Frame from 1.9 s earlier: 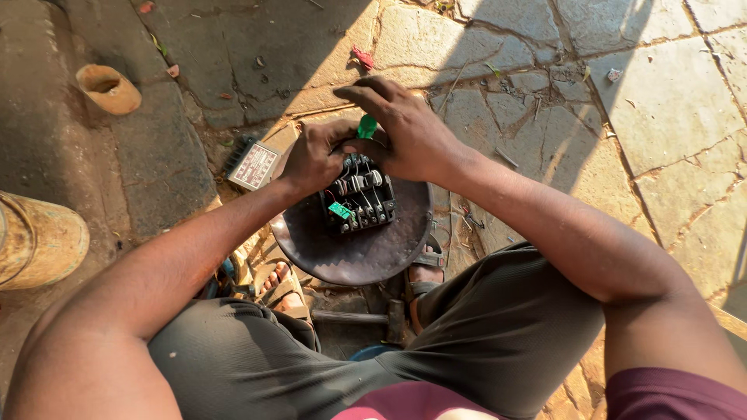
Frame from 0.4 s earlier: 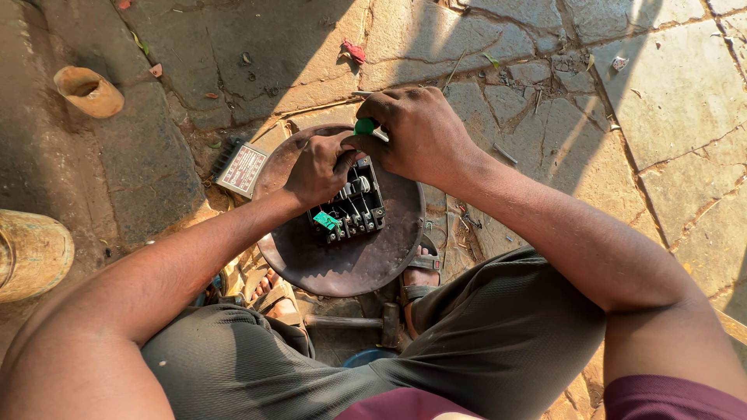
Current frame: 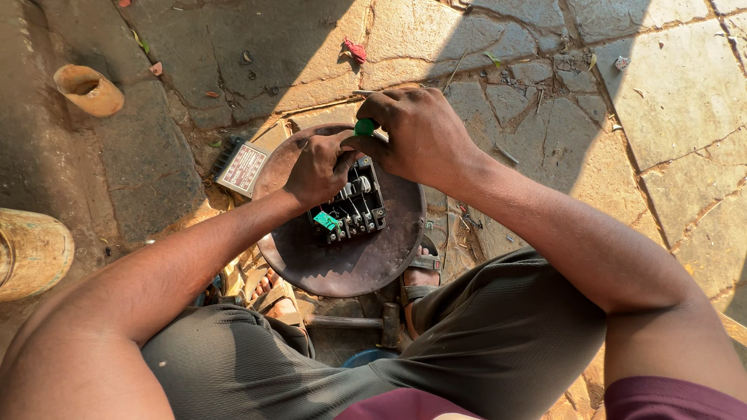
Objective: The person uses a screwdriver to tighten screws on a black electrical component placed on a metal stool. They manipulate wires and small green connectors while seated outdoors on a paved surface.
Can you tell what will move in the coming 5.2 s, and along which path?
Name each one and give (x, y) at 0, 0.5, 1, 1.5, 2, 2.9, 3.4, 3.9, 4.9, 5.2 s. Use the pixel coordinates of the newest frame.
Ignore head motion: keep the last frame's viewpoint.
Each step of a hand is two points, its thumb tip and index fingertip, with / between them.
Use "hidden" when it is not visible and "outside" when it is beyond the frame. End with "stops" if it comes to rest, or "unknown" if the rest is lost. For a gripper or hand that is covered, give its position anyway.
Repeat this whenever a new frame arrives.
green-handled screwdriver: (363, 129) (363, 130) (362, 129) hidden hidden (352, 114) (357, 127) (367, 138) (382, 190) (384, 193)
black electrical switch with screw terminals: (347, 202) (347, 202) (349, 201) (331, 198) (327, 208) (345, 192) (350, 198) (352, 197) (347, 191) (347, 190)
left hand: (363, 152)/(365, 145) (362, 153)/(365, 147) (352, 153)/(360, 147) (306, 179)/(274, 187) (298, 224)/(293, 223) (320, 201)/(297, 208) (362, 139)/(363, 136) (379, 147)/(371, 141) (393, 208)/(380, 196) (393, 210)/(383, 198)
right hand: (350, 145)/(369, 126) (351, 147)/(370, 126) (352, 142)/(364, 121) (341, 96)/(342, 130) (346, 92)/(349, 131) (343, 140)/(335, 110) (344, 147)/(329, 91) (366, 149)/(345, 117) (389, 197)/(372, 173) (389, 204)/(374, 180)

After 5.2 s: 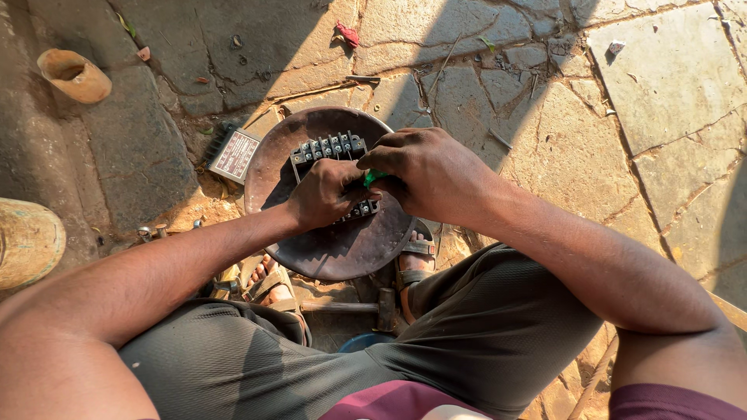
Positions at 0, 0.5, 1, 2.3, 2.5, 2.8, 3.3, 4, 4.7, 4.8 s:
left hand: (381, 196)/(371, 185) (376, 194)/(369, 187) (317, 182)/(286, 190) (309, 188)/(299, 190) (307, 186)/(297, 190) (308, 190)/(298, 191) (308, 179)/(297, 184) (308, 178)/(294, 188) (310, 196)/(302, 196) (308, 193)/(299, 191)
right hand: (375, 189)/(360, 166) (360, 195)/(381, 177) (375, 171)/(384, 191) (369, 196)/(352, 174) (379, 192)/(348, 184) (370, 200)/(355, 182) (368, 185)/(370, 162) (357, 188)/(370, 160) (389, 147)/(397, 180) (399, 146)/(401, 177)

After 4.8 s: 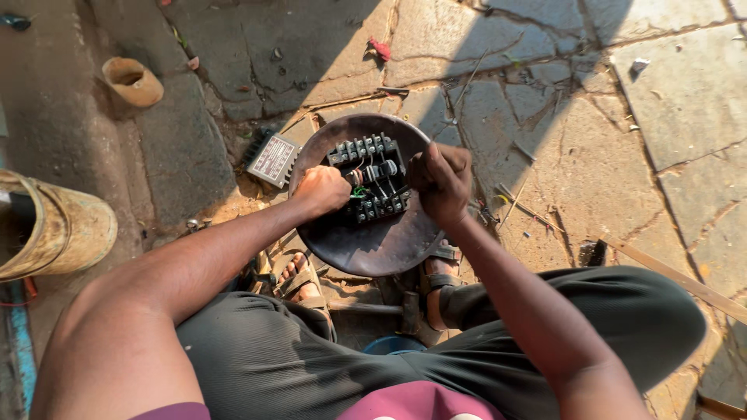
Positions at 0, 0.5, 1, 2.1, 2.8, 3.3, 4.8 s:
green-handled screwdriver: hidden hidden hidden (410, 168) (408, 169) (393, 188) hidden
left hand: (341, 194)/(333, 192) (348, 187)/(337, 193) (344, 193)/(336, 196) (341, 178)/(325, 192) (345, 176)/(330, 194) (338, 187)/(330, 189) (340, 189)/(335, 191)
right hand: (437, 148)/(437, 178) (453, 167)/(431, 190) (381, 203)/(410, 213) (411, 173)/(407, 148) (396, 173)/(401, 149) (410, 157)/(392, 159) (408, 155)/(411, 174)

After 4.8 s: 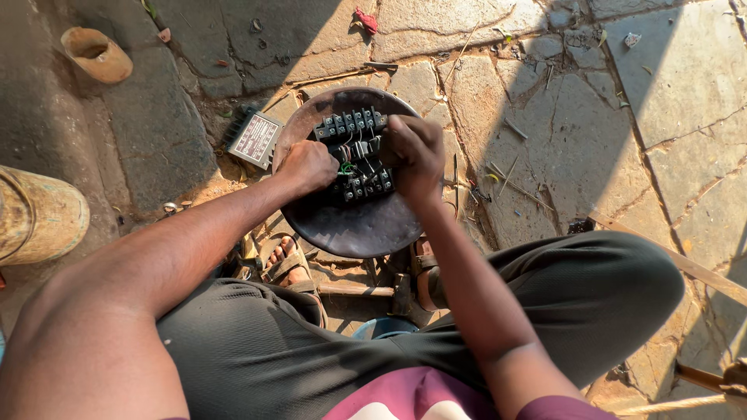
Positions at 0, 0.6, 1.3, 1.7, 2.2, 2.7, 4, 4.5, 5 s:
green-handled screwdriver: hidden hidden hidden (403, 153) (411, 163) (417, 154) (440, 147) (415, 188) (406, 200)
left hand: (325, 168)/(320, 170) (329, 167)/(325, 166) (331, 164)/(326, 164) (328, 165)/(326, 166) (322, 157)/(312, 167) (322, 157)/(314, 156) (334, 132)/(316, 135) (342, 167)/(353, 172) (344, 166)/(356, 175)
right hand: (395, 129)/(399, 150) (400, 110)/(419, 141) (361, 148)/(376, 163) (456, 102)/(439, 134) (468, 136)/(466, 145) (443, 109)/(436, 122) (441, 147)/(472, 166) (422, 192)/(430, 184) (400, 214)/(382, 172)

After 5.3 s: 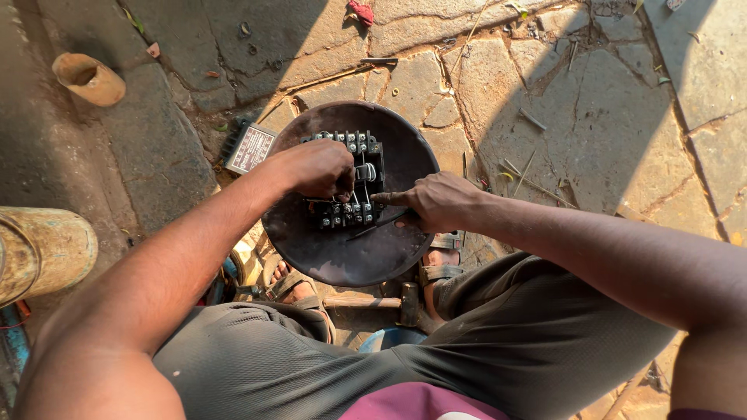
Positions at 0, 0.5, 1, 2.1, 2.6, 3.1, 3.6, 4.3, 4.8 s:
green-handled screwdriver: (400, 216) (401, 217) (410, 177) (363, 185) (349, 210) (355, 206) (361, 198) stops
left hand: (330, 187)/(347, 195) (339, 201)/(351, 199) (334, 191)/(356, 197) (368, 208)/(374, 205) (348, 222)/(355, 217) (356, 217)/(365, 216) (359, 220)/(370, 218) (367, 219)/(366, 207) (368, 217)/(357, 205)
right hand: (396, 228)/(373, 197) (400, 225)/(375, 199) (420, 184)/(430, 162) (357, 202)/(358, 165) (336, 236)/(367, 205) (338, 230)/(375, 196) (340, 220)/(394, 195) (376, 229)/(331, 215) (356, 227)/(358, 176)

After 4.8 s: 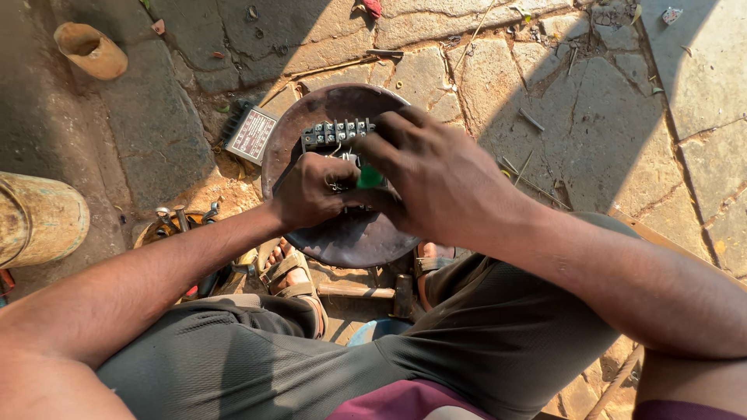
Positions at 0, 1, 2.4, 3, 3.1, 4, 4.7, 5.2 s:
green-handled screwdriver: (369, 176) (365, 183) (387, 165) (384, 165) (385, 162) (399, 163) (389, 158) (391, 164)
left hand: (370, 198)/(359, 186) (374, 195)/(372, 185) (362, 196)/(355, 187) (363, 172)/(372, 162) (377, 187)/(380, 167) (383, 193)/(390, 179) (383, 191)/(389, 178) (385, 193)/(372, 182)
right hand: (361, 202)/(365, 151) (398, 196)/(357, 171) (395, 174)/(377, 153) (396, 169)/(383, 155) (397, 169)/(384, 149) (387, 181)/(400, 159) (400, 197)/(361, 167) (397, 190)/(409, 166)

